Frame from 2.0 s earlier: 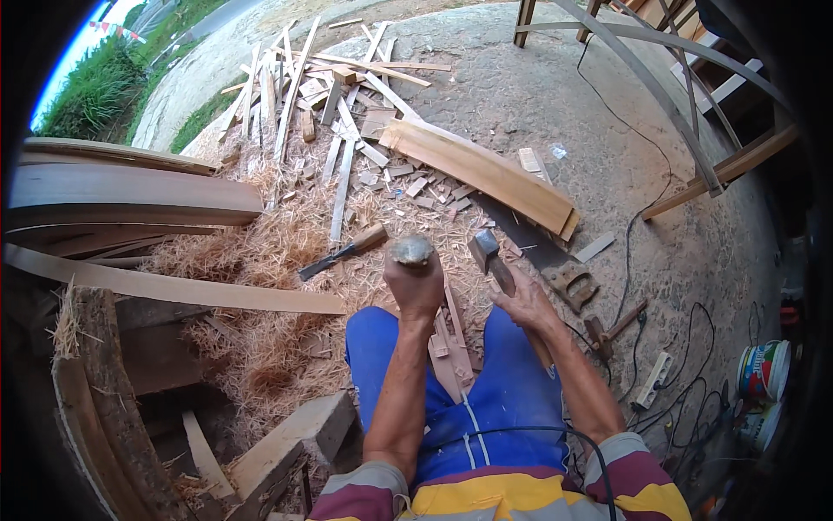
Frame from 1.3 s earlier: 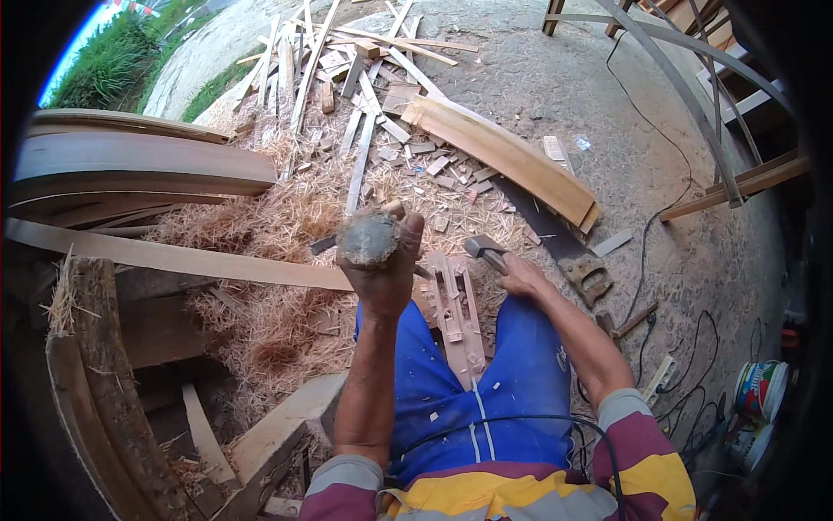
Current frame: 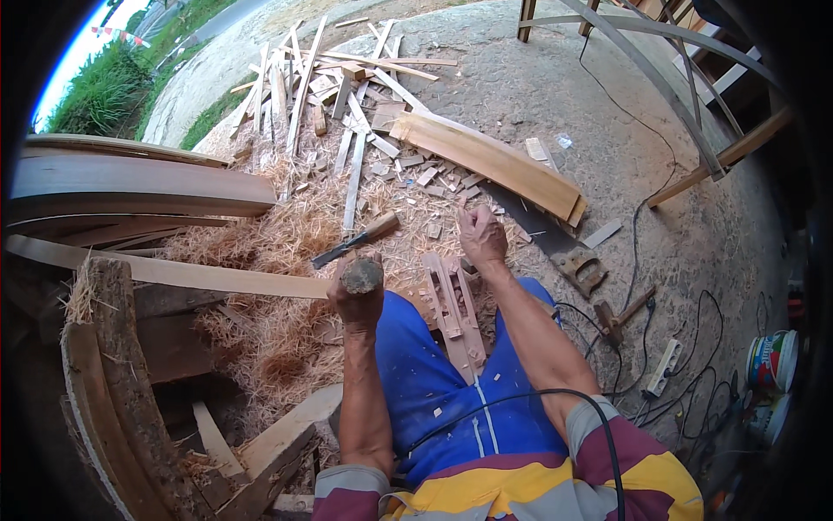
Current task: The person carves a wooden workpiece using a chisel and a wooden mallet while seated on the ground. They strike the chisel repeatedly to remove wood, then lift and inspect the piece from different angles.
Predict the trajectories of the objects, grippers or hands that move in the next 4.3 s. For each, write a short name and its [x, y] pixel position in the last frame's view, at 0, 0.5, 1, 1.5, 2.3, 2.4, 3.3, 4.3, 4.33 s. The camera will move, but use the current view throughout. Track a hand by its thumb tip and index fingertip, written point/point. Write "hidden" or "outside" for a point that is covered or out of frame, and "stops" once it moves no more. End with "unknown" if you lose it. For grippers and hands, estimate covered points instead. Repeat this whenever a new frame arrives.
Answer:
hatchet with wooden handle: [474, 263] [474, 263] [471, 253] [473, 240] [544, 372] [549, 401] [558, 468] [489, 291] [490, 298]
narrow chisel with mushroomed wooden handle: [362, 279] [398, 249] [359, 234] [382, 291] stops
wide chisel with smooth wooden handle: [357, 241] [357, 241] [357, 241] [351, 230] [416, 301] [453, 325] [448, 318] [456, 321] [457, 321]
left hand: [377, 260]/[364, 266] [414, 259]/[407, 259] [409, 244]/[400, 239] [376, 253]/[374, 241] [435, 221]/[416, 197] [455, 224]/[439, 199] [460, 221]/[446, 222] [459, 240]/[459, 225] [459, 239]/[459, 224]
right hand: [451, 228]/[459, 228] [446, 299]/[453, 292] [488, 293]/[501, 277] [492, 298]/[503, 282] [505, 318]/[502, 292] [506, 326]/[505, 297] [507, 339]/[511, 301] [502, 288]/[494, 238] [502, 287]/[492, 239]

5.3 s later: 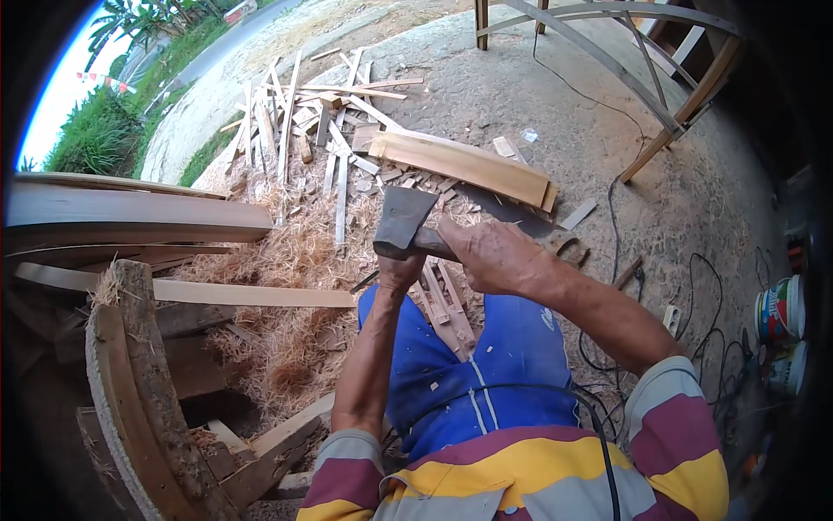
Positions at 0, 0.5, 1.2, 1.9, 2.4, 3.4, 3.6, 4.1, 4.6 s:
hatchet with wooden handle: [427, 237] [481, 238] [440, 235] [456, 252] [479, 253] [451, 265] [468, 252] [477, 263] [440, 282]
wide chisel with smooth wooden handle: [420, 222] [421, 216] [422, 238] [423, 262] [420, 230] [417, 248] [416, 252] [419, 250] hidden
left hand: [432, 241]/[427, 227] [442, 220]/[432, 214] [442, 240]/[437, 223] [455, 251]/[447, 239] [439, 235]/[433, 228] [450, 272]/[445, 265] [442, 255]/[434, 256] [440, 250]/[431, 248] [453, 287]/[448, 272]
right hand: [474, 265]/[463, 240] [483, 273]/[483, 234] [481, 266]/[472, 241] [478, 288]/[477, 259] [479, 289]/[482, 255] [485, 291]/[480, 264] [484, 288]/[481, 257] [480, 299]/[482, 263] [483, 303]/[468, 268]

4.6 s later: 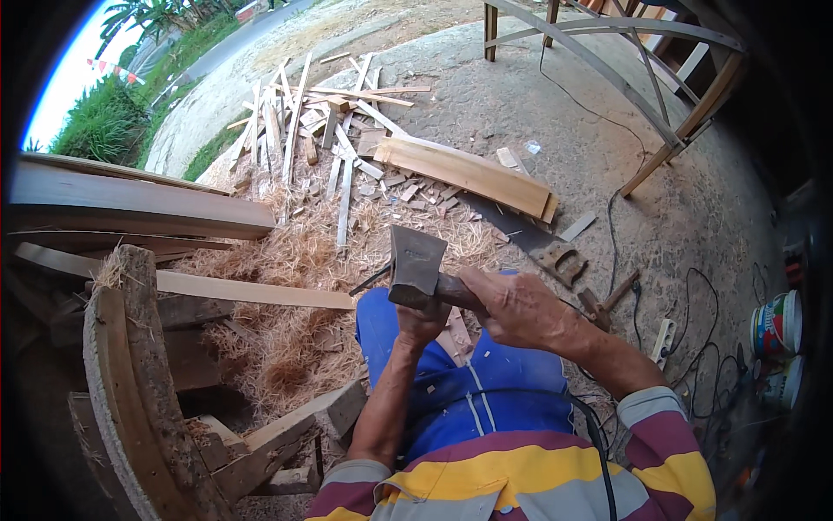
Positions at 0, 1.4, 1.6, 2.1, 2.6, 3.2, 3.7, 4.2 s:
hatchet with wooden handle: [440, 283] [509, 246] [491, 255] [448, 244] [507, 255] [472, 248] [439, 190] [435, 255]
wide chisel with smooth wooden handle: hidden [418, 220] [411, 227] [429, 267] [388, 219] [401, 228] [405, 227] hidden
left hand: [452, 290]/[447, 274] [439, 222]/[427, 223] [434, 229]/[423, 229] [447, 257]/[439, 252] [416, 215]/[393, 208] [427, 217]/[413, 221] [422, 220]/[410, 227] [439, 242]/[430, 236]
right hand: [481, 305]/[468, 270] [493, 292]/[493, 255] [481, 297]/[483, 255] [474, 269]/[467, 236] [493, 295]/[495, 260] [476, 282]/[475, 242] [457, 237]/[443, 182] [473, 277]/[462, 254]

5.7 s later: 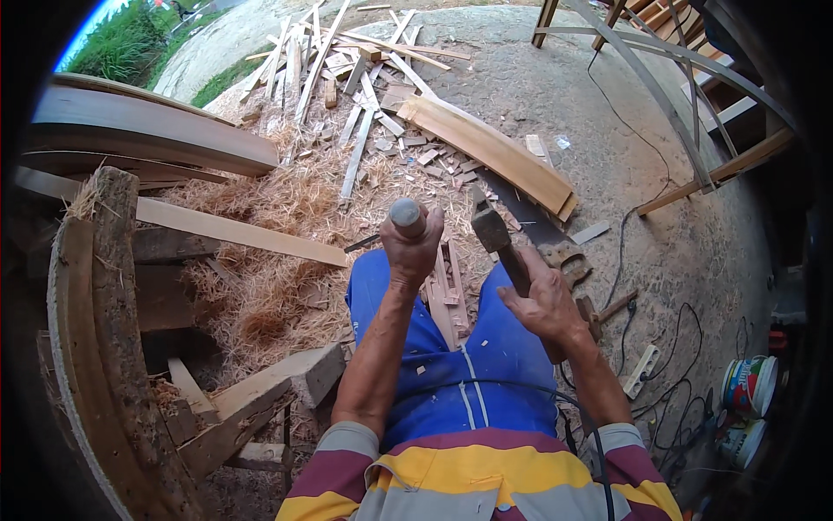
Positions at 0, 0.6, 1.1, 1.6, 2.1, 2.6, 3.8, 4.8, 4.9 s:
hatchet with wooden handle: [506, 254] [489, 247] [452, 230] [492, 245] [497, 213] [515, 196] [480, 227] [483, 249] [483, 248]
wide chisel with smooth wooden handle: [407, 221] [420, 217] [414, 215] [408, 212] [435, 222] [422, 225] [407, 215] [402, 226] [397, 224]
left hand: [437, 212]/[425, 216] [449, 216]/[438, 220] [454, 225]/[447, 217] [439, 208]/[428, 214] [455, 222]/[453, 220] [452, 229]/[445, 226] [439, 218]/[431, 201] [432, 218]/[422, 221] [431, 216]/[422, 220]
right hand: [500, 291]/[510, 253] [494, 285]/[498, 248] [510, 245]/[506, 212] [495, 282]/[500, 247] [506, 262]/[511, 216] [513, 256]/[515, 207] [496, 270]/[500, 239] [496, 290]/[499, 253] [495, 291]/[500, 256]

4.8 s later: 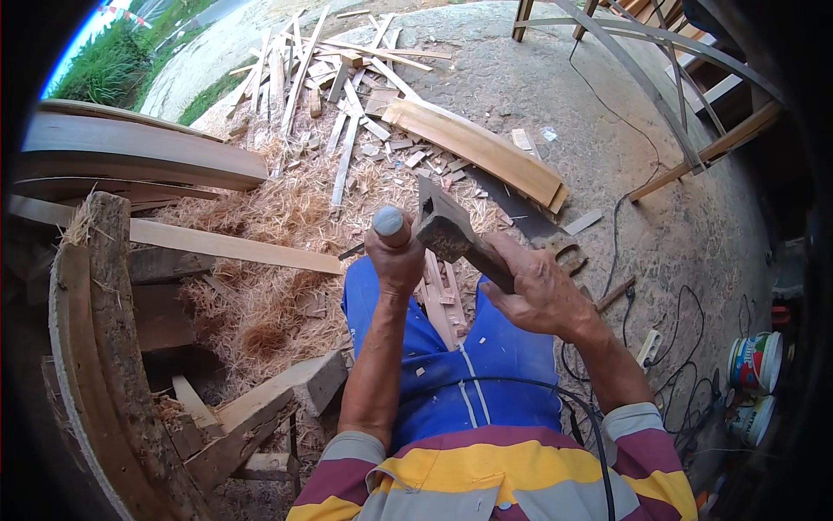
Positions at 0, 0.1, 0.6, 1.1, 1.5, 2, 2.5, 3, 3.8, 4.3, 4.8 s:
hatchet with wooden handle: [472, 246] [472, 245] [471, 246] [464, 248] [431, 237] [445, 230] [489, 173] [452, 225] [521, 287] [517, 285] [516, 276]
narrow chisel with mushroomed wooden handle: [353, 251] [353, 251] [353, 251] [353, 251] [353, 251] [353, 251] [353, 251] [353, 251] [353, 251] [386, 170] [372, 183]
wide chisel with smooth wooden handle: [392, 229] [386, 227] [389, 234] [381, 229] [393, 222] [408, 215] [422, 208] [388, 205] [352, 201] [349, 208] [349, 208]
left hand: [421, 219]/[411, 223] [419, 217]/[411, 221] [420, 222]/[410, 228] [414, 219]/[403, 221] [440, 236]/[434, 225] [449, 230]/[441, 223] [448, 219]/[438, 212] [450, 232]/[446, 219] [380, 211]/[383, 198] [389, 227]/[388, 218] [411, 209]/[404, 210]
right hand: [488, 287]/[489, 249] [488, 287]/[490, 252] [486, 290]/[490, 259] [483, 289]/[482, 254] [487, 265]/[476, 239] [500, 263]/[496, 235] [493, 245]/[495, 201] [493, 261]/[494, 237] [519, 307]/[530, 291] [516, 307]/[529, 294] [514, 300]/[528, 284]

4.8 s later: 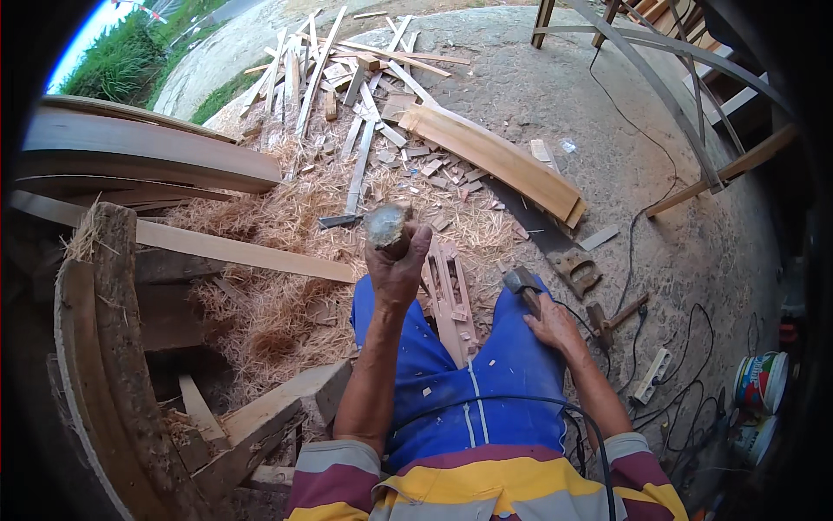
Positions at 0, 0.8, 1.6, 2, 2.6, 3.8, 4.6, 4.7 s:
hatchet with wooden handle: [530, 296] [531, 294] [532, 290] [477, 298] [623, 300] [515, 308] [456, 205] [450, 176]
narrow chisel with mushroomed wooden handle: [389, 232] [432, 434] [445, 404] [441, 420] [436, 442] [397, 201] [414, 199] [386, 182]
left hand: [427, 230]/[420, 231] [458, 251]/[444, 258] [471, 267]/[458, 276] [463, 279]/[461, 268] [476, 280]/[464, 274] [434, 210]/[427, 220] [457, 210]/[450, 201] [444, 202]/[441, 204]
right hand: [527, 320]/[541, 304] [528, 317]/[543, 302] [524, 318]/[535, 298] [511, 344]/[514, 301] [581, 341]/[600, 305] [500, 337]/[510, 315] [496, 229]/[476, 193] [489, 210]/[472, 167]

